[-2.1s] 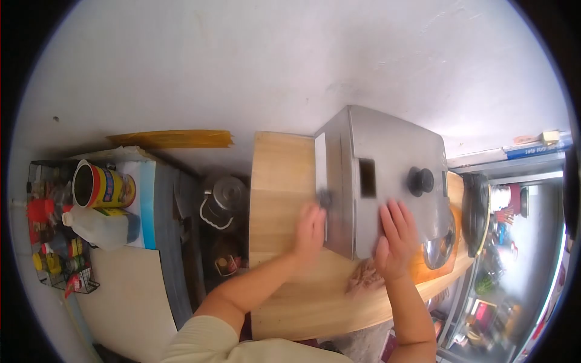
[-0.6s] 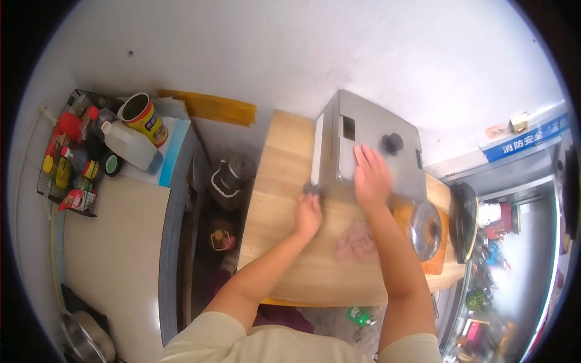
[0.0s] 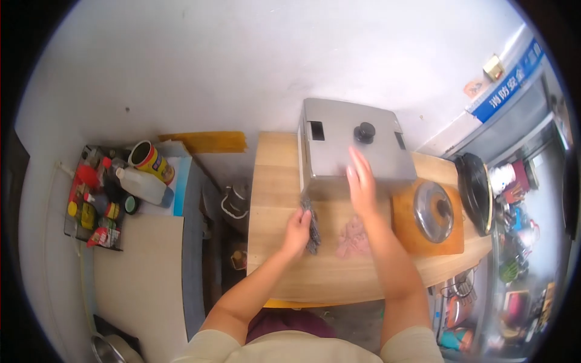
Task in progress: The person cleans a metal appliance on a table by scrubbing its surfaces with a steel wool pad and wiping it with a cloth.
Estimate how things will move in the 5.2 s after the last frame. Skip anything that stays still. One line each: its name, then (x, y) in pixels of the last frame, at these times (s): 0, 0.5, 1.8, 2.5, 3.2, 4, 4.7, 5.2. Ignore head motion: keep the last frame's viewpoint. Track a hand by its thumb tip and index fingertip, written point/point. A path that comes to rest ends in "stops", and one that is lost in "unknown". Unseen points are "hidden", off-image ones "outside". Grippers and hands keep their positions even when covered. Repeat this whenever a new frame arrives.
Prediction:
gray steel wool pad: (310, 227) (359, 209) (370, 195) (408, 177) (409, 170) (396, 170) (377, 130) (360, 116)
left hand: (309, 213)/(313, 215) (340, 186)/(340, 176) (352, 178)/(351, 147) (346, 184)/(349, 147) (350, 183)/(346, 147) (354, 188)/(350, 150) unknown
right hand: (346, 171)/(348, 152) (356, 208)/(369, 196) (386, 190)/(401, 190) (409, 176)/(411, 167) (411, 155)/(410, 154) (386, 181)/(382, 171) (374, 122)/(372, 121) (370, 114)/(366, 111)

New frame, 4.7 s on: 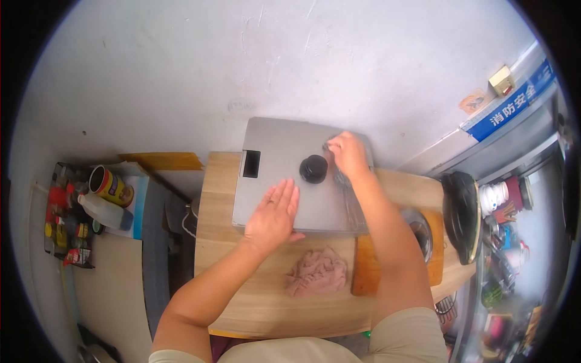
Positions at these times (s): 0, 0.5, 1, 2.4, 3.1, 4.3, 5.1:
gray steel wool pad: (336, 159) (316, 138) (325, 189) (246, 178) (278, 134) (365, 201) (322, 233)
right hand: (333, 148)/(330, 147) (330, 137)/(325, 132) (329, 199)/(323, 190) (256, 195)/(249, 190) (283, 123)/(281, 120) (360, 211)/(361, 198) (297, 229)/(318, 231)

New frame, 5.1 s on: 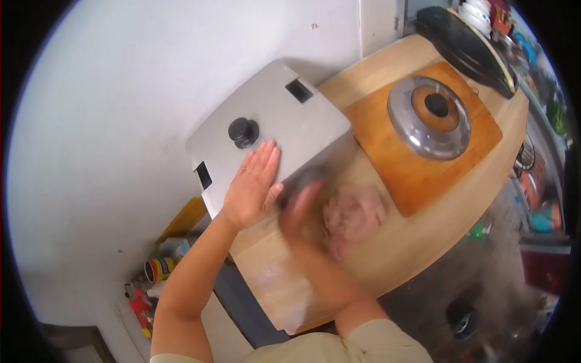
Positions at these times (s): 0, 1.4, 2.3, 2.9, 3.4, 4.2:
gray steel wool pad: (307, 180) (322, 160) (334, 153) (373, 256) (397, 247) (397, 247)
pink cloth: (352, 216) (352, 216) (352, 216) (357, 211) (351, 217) (304, 236)
left hand: (280, 184)/(276, 148) (252, 162)/(270, 146) (257, 161)/(272, 146) (344, 243)/(357, 226) (339, 234)/(338, 228) (278, 289)/(266, 270)
right hand: (291, 192)/(309, 180) (290, 197)/(298, 172) (327, 170)/(340, 145) (385, 265)/(378, 246) (354, 247)/(364, 206) (327, 238)/(318, 225)

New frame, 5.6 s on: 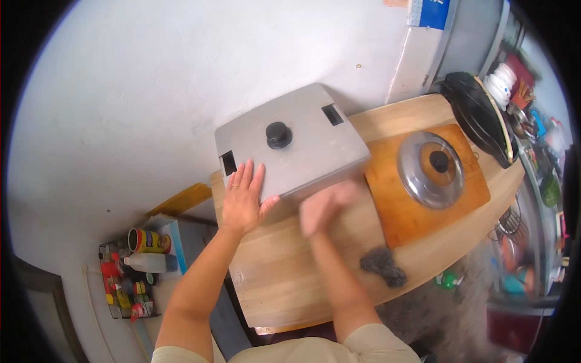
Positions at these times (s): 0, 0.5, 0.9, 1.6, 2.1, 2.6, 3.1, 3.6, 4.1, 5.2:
pink cloth: (330, 200) (346, 186) (352, 179) (305, 215) (256, 228) (281, 221) (254, 235) (286, 179) (296, 164) (338, 135)
right hand: (313, 195)/(320, 189) (340, 175)/(359, 168) (343, 169)/(348, 166) (306, 199)/(306, 203) (253, 218)/(251, 211) (277, 208)/(282, 201) (247, 237)/(247, 223) (270, 183)/(267, 165) (296, 177)/(285, 156) (349, 122)/(354, 117)

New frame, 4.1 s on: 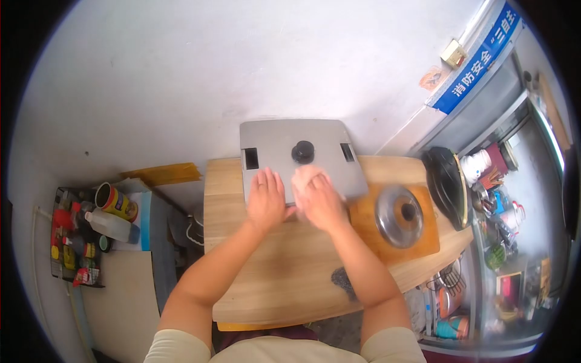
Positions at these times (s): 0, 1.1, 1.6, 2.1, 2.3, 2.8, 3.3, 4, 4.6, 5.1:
pink cloth: (307, 180) (339, 166) (334, 146) (312, 138) (304, 128) (246, 126) (262, 166) (309, 126) (282, 165) (302, 171)
left hand: (295, 208)/(274, 172) (298, 205)/(276, 165) (299, 206)/(276, 165) (298, 204)/(276, 165) (297, 207)/(277, 169) (295, 208)/(281, 174) (294, 208)/(283, 186) (292, 210)/(279, 182) (291, 204)/(277, 177) (295, 210)/(278, 177)
right hand: (309, 191)/(307, 171) (356, 162)/(359, 158) (335, 135)/(337, 127) (314, 129)/(314, 128) (305, 125)/(306, 127) (252, 137)/(250, 136) (272, 176)/(265, 174) (311, 123)/(315, 122) (283, 191)/(277, 181) (312, 178)/(306, 171)

